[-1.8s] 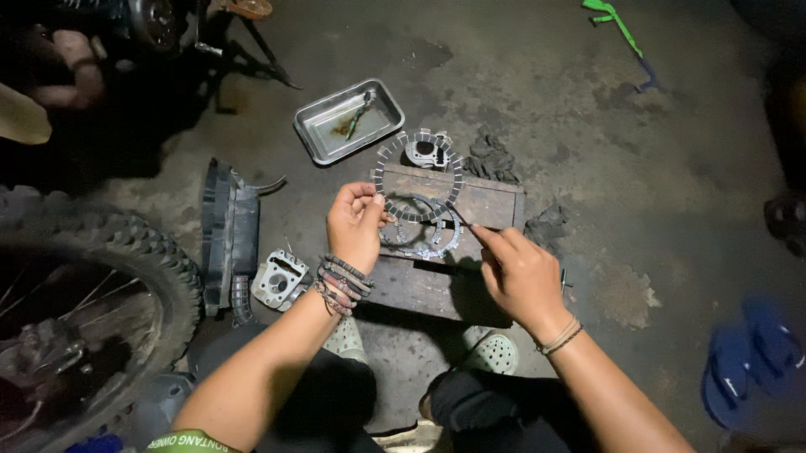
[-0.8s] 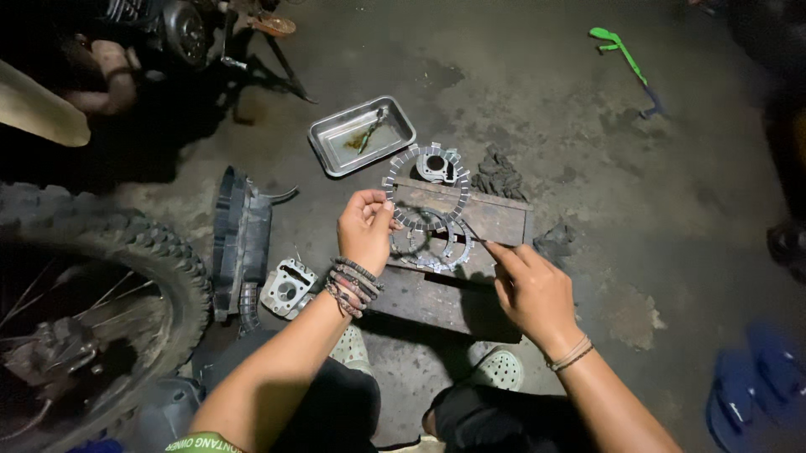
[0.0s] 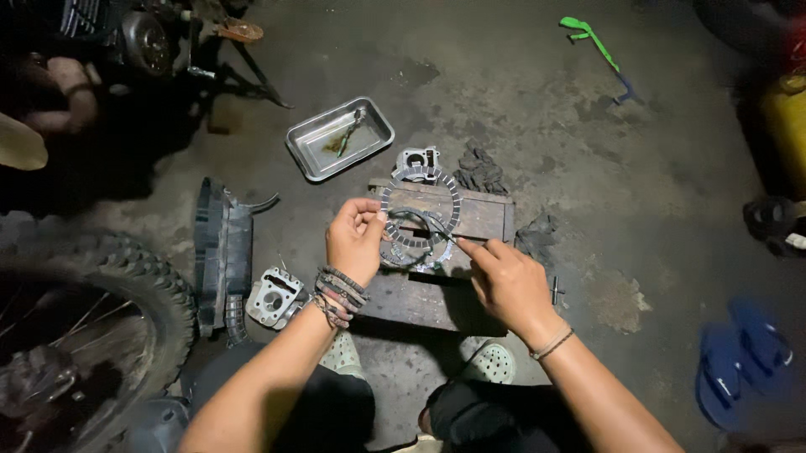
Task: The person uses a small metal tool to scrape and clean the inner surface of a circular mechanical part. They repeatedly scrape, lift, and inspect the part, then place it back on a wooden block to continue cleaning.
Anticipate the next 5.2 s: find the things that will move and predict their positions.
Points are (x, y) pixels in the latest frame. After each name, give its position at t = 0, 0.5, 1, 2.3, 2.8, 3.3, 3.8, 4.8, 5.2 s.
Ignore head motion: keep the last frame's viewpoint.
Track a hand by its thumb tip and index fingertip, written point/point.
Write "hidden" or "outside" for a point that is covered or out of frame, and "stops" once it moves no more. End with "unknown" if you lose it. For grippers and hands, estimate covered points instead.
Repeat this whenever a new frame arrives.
grooved clutch friction plate: (421, 206) (408, 201) (418, 210) (405, 205) (413, 218) (408, 214) (411, 220) (413, 227) (411, 226)
left hand: (381, 215)/(380, 206) (368, 210)/(367, 202) (381, 218)/(380, 208) (363, 209)/(362, 200) (371, 216)/(372, 207) (364, 212)/(367, 203) (368, 213)/(371, 205) stops
right hand: (477, 277)/(463, 250) (484, 277)/(470, 249) (477, 280)/(465, 248) (493, 276)/(477, 248) (489, 277)/(469, 253) (494, 272)/(477, 252) (490, 278)/(476, 255) stops

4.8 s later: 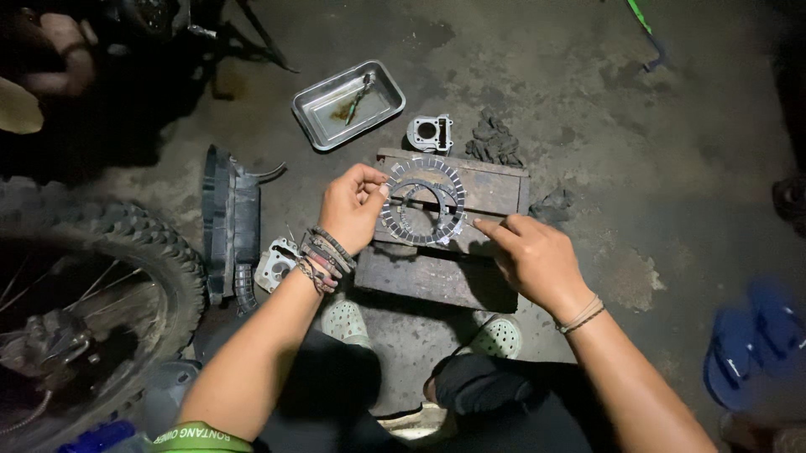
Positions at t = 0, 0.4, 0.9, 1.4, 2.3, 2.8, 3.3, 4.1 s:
rusty orange hacksaw blade: (495, 232) (494, 231) (498, 231) (491, 237) (541, 247) (551, 246) (559, 245) (538, 255)
grooved clutch friction plate: (422, 200) (420, 199) (417, 200) (425, 211) (432, 175) (454, 192) (499, 218) (497, 214)
left hand: (380, 190)/(383, 181) (376, 185)/(381, 177) (375, 185)/(379, 178) (386, 196)/(392, 187) (396, 195)/(401, 196) (409, 208)/(415, 207) (471, 228)/(466, 233) (437, 230)/(429, 226)
right hand: (501, 253)/(483, 230) (500, 255)/(480, 233) (509, 251)/(489, 234) (500, 255)/(481, 238) (538, 221)/(536, 196) (549, 220)/(546, 195) (555, 216)/(556, 191) (532, 227)/(525, 204)

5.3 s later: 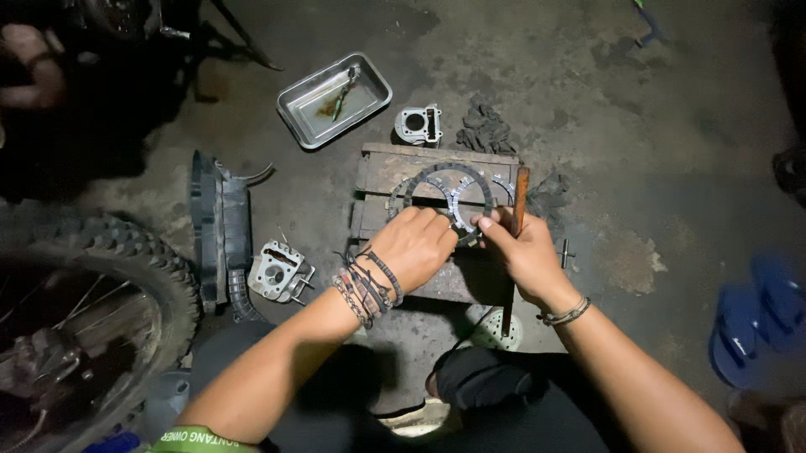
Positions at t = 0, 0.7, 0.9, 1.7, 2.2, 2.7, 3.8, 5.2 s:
rusty orange hacksaw blade: (515, 252) (521, 258) (518, 257) (494, 228) (483, 230) (480, 231) (493, 231) (480, 234)
dark tabbed clutch friction plate: (448, 204) (467, 192) (459, 193) (408, 164) (403, 164) (406, 168) (400, 155) (411, 163)
left hand: (450, 237)/(442, 243) (465, 229)/(466, 227) (461, 230)/(461, 234) (422, 197)/(429, 204) (419, 195)/(425, 201) (421, 200)/(427, 208) (414, 188)/(422, 199) (424, 196)/(430, 203)
right hand: (485, 221)/(485, 223) (500, 215)/(490, 218) (496, 215)/(485, 216) (495, 245)/(480, 198) (489, 250)/(458, 209) (491, 254)/(458, 213) (501, 252)/(472, 205) (485, 252)/(458, 210)

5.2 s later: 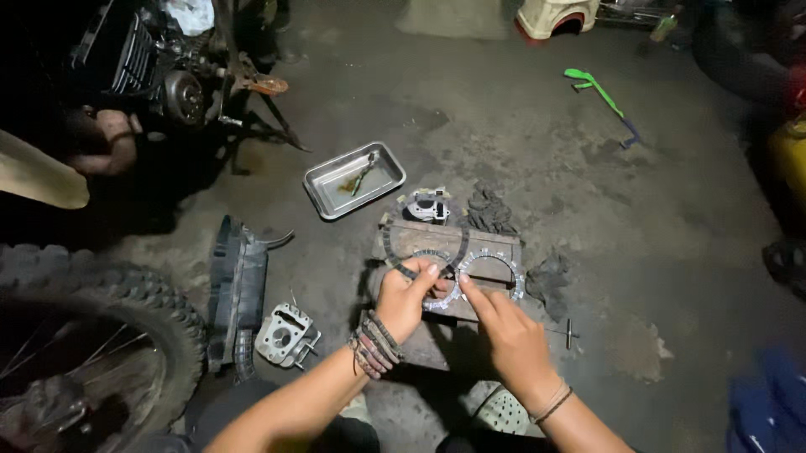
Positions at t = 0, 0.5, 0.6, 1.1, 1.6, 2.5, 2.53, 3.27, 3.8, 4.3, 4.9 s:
dark tabbed clutch friction plate: (426, 238) (417, 231) (424, 234) (426, 237) (405, 223) (427, 234) (422, 232) (426, 233) (396, 214) (408, 223) (412, 225)
left hand: (434, 267)/(440, 273) (430, 260)/(435, 268) (436, 265)/(441, 273) (437, 268)/(442, 278) (419, 254)/(425, 261) (436, 267)/(440, 276) (434, 266)/(440, 275) (434, 263)/(438, 272) (411, 246)/(416, 252) (421, 255)/(427, 261) (425, 257)/(433, 264)

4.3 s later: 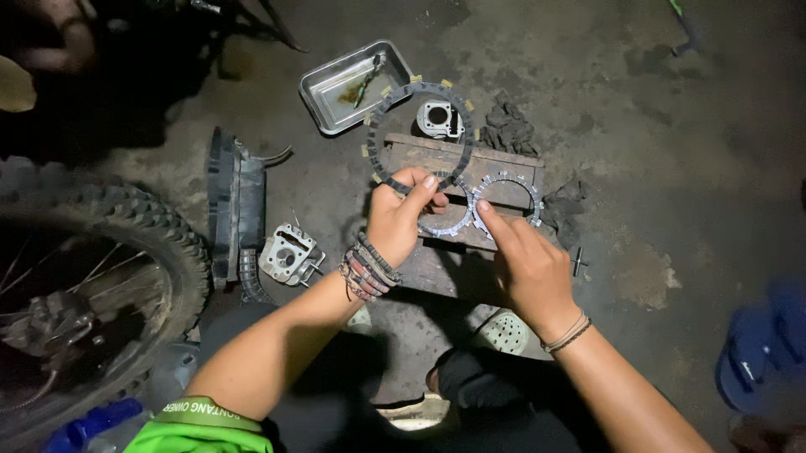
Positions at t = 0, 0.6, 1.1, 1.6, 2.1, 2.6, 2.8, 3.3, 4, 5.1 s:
dark tabbed clutch friction plate: (419, 138) (424, 141) (428, 146) (410, 130) (434, 153) (435, 157) (424, 143) (416, 150) (417, 157) (398, 142)
left hand: (432, 178)/(439, 185) (438, 180)/(446, 188) (444, 183)/(453, 189) (427, 172)/(434, 180) (447, 189)/(453, 196) (449, 197)/(452, 203) (436, 178)/(441, 186) (429, 184)/(434, 196) (431, 191)/(437, 198) (416, 177)/(423, 186)

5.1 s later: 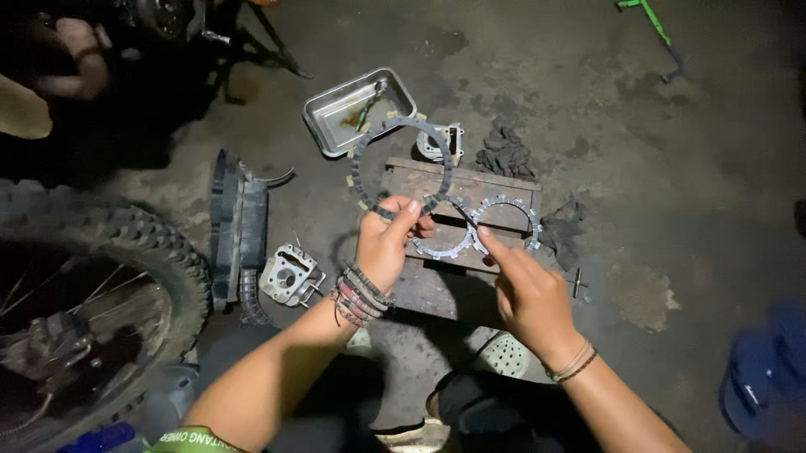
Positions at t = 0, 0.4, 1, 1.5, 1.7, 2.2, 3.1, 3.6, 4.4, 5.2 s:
dark tabbed clutch friction plate: (402, 169) (416, 178) (436, 192) (398, 164) (408, 170) (418, 187) (404, 176) (403, 167) (430, 196) (375, 148)
left hand: (420, 202)/(426, 210) (429, 211)/(435, 219) (449, 229)/(457, 236) (416, 200)/(424, 209) (425, 206)/(433, 216) (433, 219)/(440, 227) (422, 210)/(430, 219) (420, 203)/(427, 210) (444, 229)/(451, 238) (395, 186)/(403, 191)

